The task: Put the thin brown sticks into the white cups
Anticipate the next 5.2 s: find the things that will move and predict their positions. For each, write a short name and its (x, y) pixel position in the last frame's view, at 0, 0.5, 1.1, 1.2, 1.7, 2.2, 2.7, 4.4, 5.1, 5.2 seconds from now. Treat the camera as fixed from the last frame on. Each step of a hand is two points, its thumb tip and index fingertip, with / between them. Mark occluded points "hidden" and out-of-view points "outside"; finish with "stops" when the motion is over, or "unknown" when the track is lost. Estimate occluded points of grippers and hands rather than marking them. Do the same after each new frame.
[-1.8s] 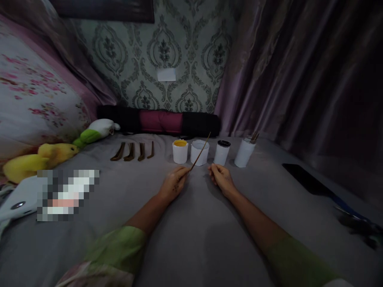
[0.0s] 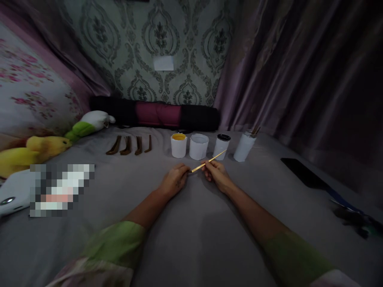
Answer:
thin brown stick: (208, 162) (208, 163) (209, 162) (209, 162) (209, 162) (210, 162) (209, 162) (217, 160) (258, 139) (263, 135)
left hand: (187, 173)/(193, 172) (188, 170)/(192, 169) (193, 168)/(194, 170) (193, 169)/(195, 170) (193, 173)/(197, 171) (192, 173)/(196, 172) (191, 172)/(194, 171) (187, 169)/(189, 167) stops
right hand: (205, 161)/(202, 163) (209, 158)/(205, 161) (210, 158)/(206, 161) (210, 158)/(206, 161) (208, 159)/(205, 162) (212, 157)/(208, 160) (220, 153)/(216, 155) (242, 148)/(239, 149) (290, 127)/(287, 126) (296, 120)/(294, 120)

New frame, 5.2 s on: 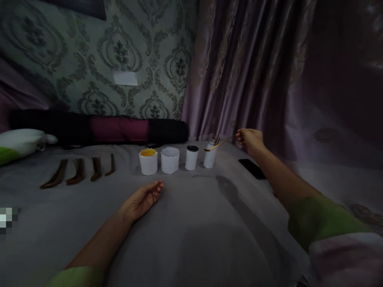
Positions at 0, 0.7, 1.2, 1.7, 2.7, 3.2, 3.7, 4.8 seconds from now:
thin brown stick: (221, 143) (229, 130) (227, 133) (223, 137) (215, 143) (215, 143) (215, 143) hidden
right hand: (240, 131)/(239, 131) (247, 115)/(242, 119) (241, 117)/(236, 121) unknown

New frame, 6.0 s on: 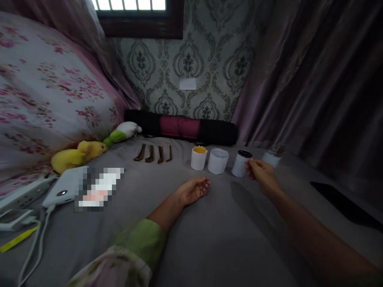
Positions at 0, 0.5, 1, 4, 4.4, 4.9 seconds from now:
left hand: (206, 180)/(208, 180) (207, 180)/(208, 179) (204, 176)/(206, 176) (171, 158)/(171, 158) stops
right hand: (248, 158)/(247, 163) (224, 168)/(221, 174) (224, 172)/(220, 179) stops

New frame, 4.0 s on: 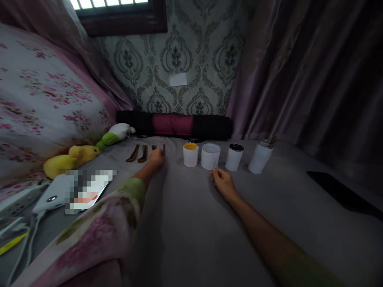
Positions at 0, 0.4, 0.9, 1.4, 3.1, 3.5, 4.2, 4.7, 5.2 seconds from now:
thin brown stick: hidden hidden hidden hidden (165, 151) (168, 151) (173, 155) (175, 159) (176, 160)
left hand: (163, 156)/(164, 157) (163, 158)/(165, 157) (162, 158)/(164, 157) (162, 158)/(165, 157) (168, 153)/(169, 152) (171, 152)/(171, 153) (178, 160)/(179, 159) (182, 165)/(183, 162) (183, 165)/(185, 164)

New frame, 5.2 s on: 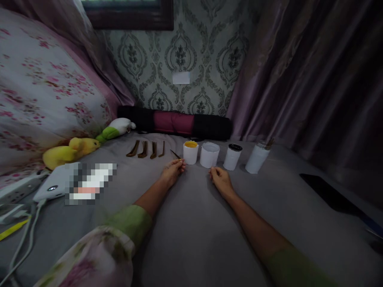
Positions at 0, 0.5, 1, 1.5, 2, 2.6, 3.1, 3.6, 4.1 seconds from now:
thin brown stick: (177, 156) (176, 148) (189, 143) (204, 145) (207, 159) (216, 165) stops
left hand: (183, 162)/(185, 161) (183, 160)/(185, 158) (190, 164)/(193, 161) (191, 169)/(196, 164) (192, 173)/(199, 167) (197, 175)/(200, 171) (195, 176)/(202, 172) (197, 174)/(201, 171) (199, 171)/(202, 172)

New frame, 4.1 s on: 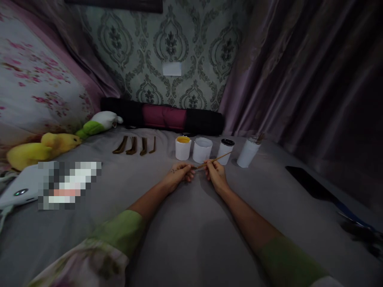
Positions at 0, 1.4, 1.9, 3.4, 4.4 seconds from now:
thin brown stick: (212, 161) (212, 163) (212, 163) (213, 163) (257, 144)
right hand: (208, 160)/(205, 162) (215, 157)/(211, 160) (226, 153)/(221, 157) (236, 151)/(232, 154) (289, 134)/(283, 137)

